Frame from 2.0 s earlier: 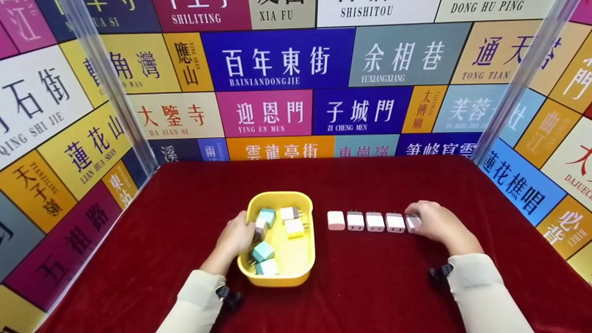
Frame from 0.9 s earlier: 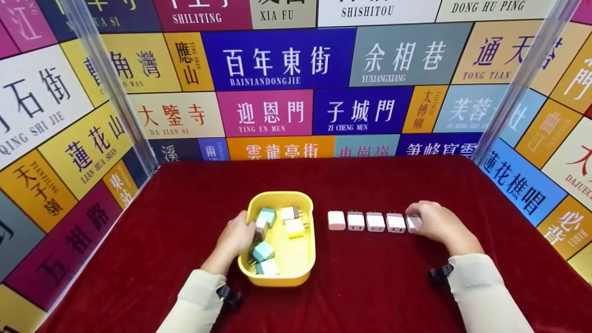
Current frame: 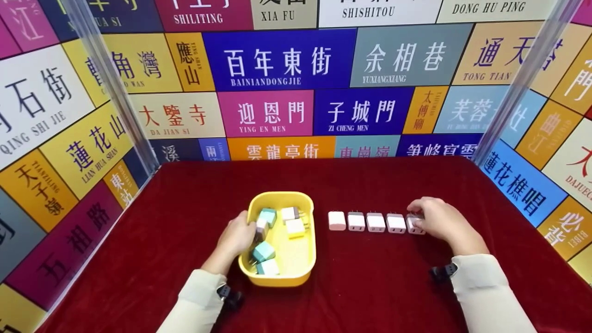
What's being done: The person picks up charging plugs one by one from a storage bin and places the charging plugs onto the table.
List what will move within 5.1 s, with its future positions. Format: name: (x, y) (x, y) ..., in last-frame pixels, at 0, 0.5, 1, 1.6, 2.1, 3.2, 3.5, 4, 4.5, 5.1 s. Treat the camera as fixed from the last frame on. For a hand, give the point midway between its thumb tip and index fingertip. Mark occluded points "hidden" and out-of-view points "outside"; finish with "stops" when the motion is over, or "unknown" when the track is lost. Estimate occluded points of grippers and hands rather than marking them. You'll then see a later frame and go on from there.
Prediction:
teal and white charging plug: (268, 268) (268, 268) (268, 268) (268, 268) (268, 268) (268, 268) (268, 268) (270, 266) (280, 264) (289, 252)
right hand: (415, 212) (410, 203) (395, 203) (374, 211) (358, 219) (284, 243) (275, 260) (271, 267) (283, 264) (294, 250)

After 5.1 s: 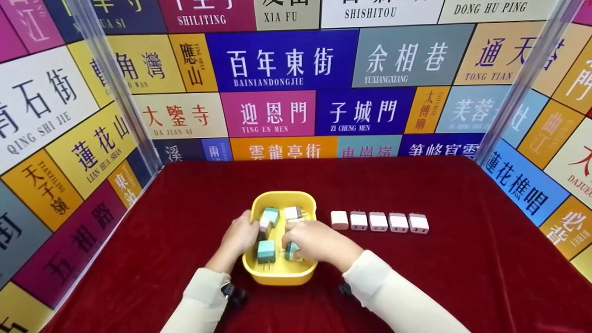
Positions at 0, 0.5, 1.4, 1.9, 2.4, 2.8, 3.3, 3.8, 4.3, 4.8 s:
teal and white charging plug: (291, 252) (287, 248) (285, 257) (287, 250) (308, 230) (328, 213) (339, 222) (338, 230) (340, 239) (338, 241)
right hand: (297, 249) (292, 247) (292, 252) (290, 247) (307, 226) (327, 210) (339, 218) (341, 227) (343, 236) (344, 239)

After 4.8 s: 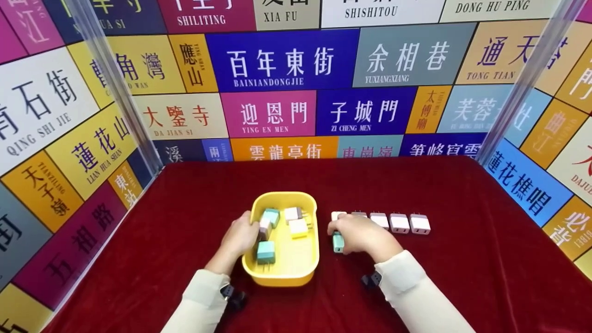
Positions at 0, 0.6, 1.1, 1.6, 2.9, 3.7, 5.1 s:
right hand: (345, 240) (345, 238) (345, 239) (345, 236) (328, 223) (292, 239) (274, 255)

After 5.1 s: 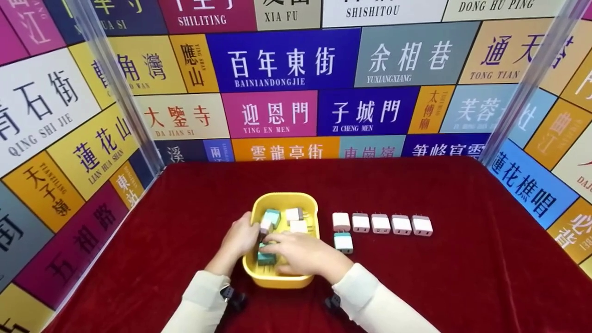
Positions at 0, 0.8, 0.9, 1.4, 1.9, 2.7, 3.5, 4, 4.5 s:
teal charging plug: (266, 254) (274, 258) (276, 258) (278, 262) (276, 261) (277, 261) (280, 251) (295, 229) (312, 220)
right hand: (275, 256) (281, 254) (279, 254) (281, 259) (279, 258) (279, 260) (282, 248) (293, 227) (311, 219)

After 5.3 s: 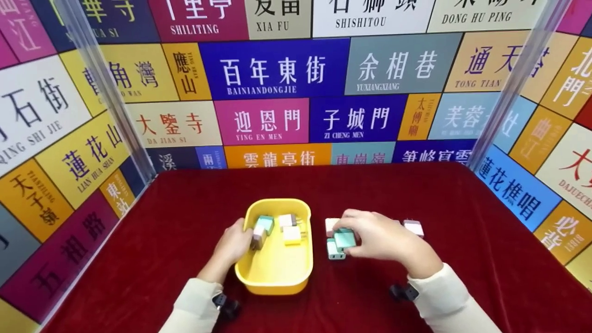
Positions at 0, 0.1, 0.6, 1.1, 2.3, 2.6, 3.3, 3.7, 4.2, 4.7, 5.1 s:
teal charging plug: (345, 240) (349, 238) (358, 238) (359, 244) stops
right hand: (345, 236) (349, 236) (360, 235) (362, 243) (361, 245) (361, 246) (361, 245) (362, 240) (341, 236) (306, 224) (287, 230)

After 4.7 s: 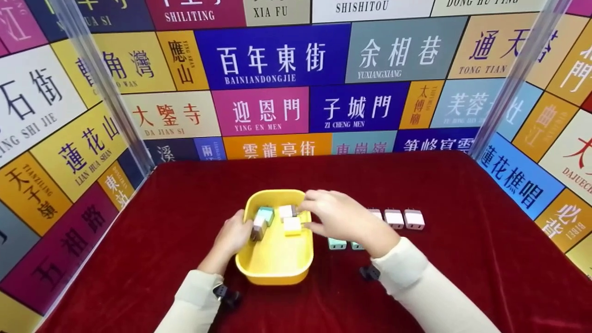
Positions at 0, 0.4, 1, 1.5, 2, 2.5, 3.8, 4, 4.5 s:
yellow and white charging plug: (292, 227) (292, 227) hidden hidden hidden hidden (280, 250) stops
right hand: (307, 215) (287, 222) (286, 225) (291, 224) (292, 223) (291, 230) (283, 245) stops

